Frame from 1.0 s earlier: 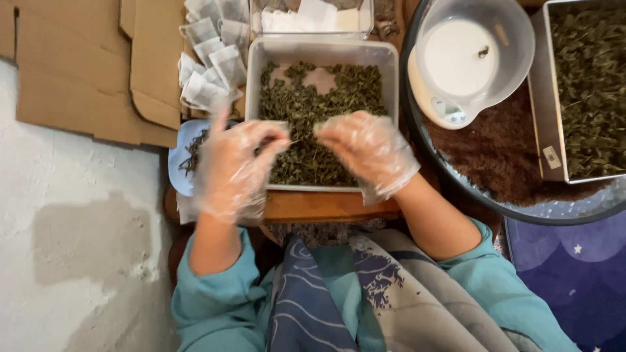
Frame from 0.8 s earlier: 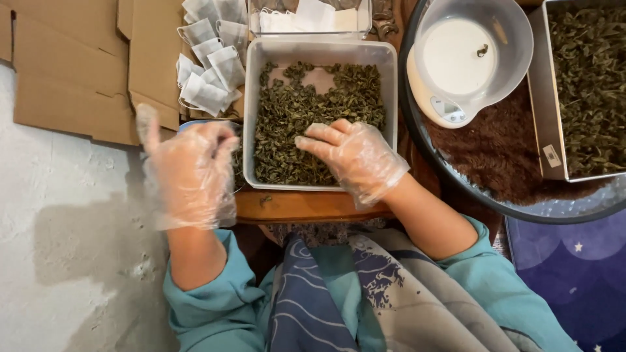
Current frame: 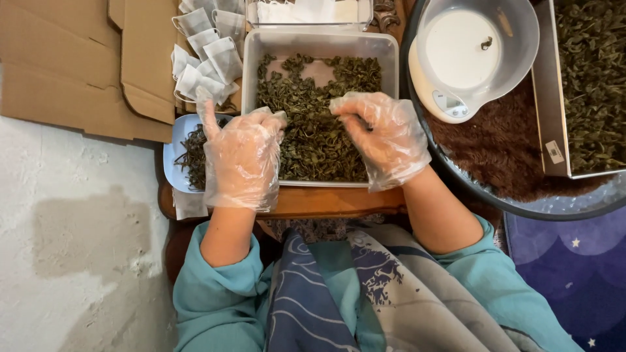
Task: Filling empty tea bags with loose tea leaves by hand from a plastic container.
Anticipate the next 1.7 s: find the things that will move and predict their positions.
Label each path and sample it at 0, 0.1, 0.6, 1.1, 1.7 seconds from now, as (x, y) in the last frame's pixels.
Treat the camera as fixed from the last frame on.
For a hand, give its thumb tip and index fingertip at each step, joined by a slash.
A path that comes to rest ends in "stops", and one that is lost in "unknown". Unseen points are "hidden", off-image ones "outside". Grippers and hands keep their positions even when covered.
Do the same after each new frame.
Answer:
left hand: (284, 126)/(281, 125) (285, 128)/(282, 125) (287, 137)/(287, 131) (300, 134)/(297, 132) (317, 140)/(316, 134)
right hand: (337, 116)/(333, 114) (335, 117)/(337, 116) (322, 134)/(327, 127) (316, 138)/(318, 127) (317, 139)/(320, 136)

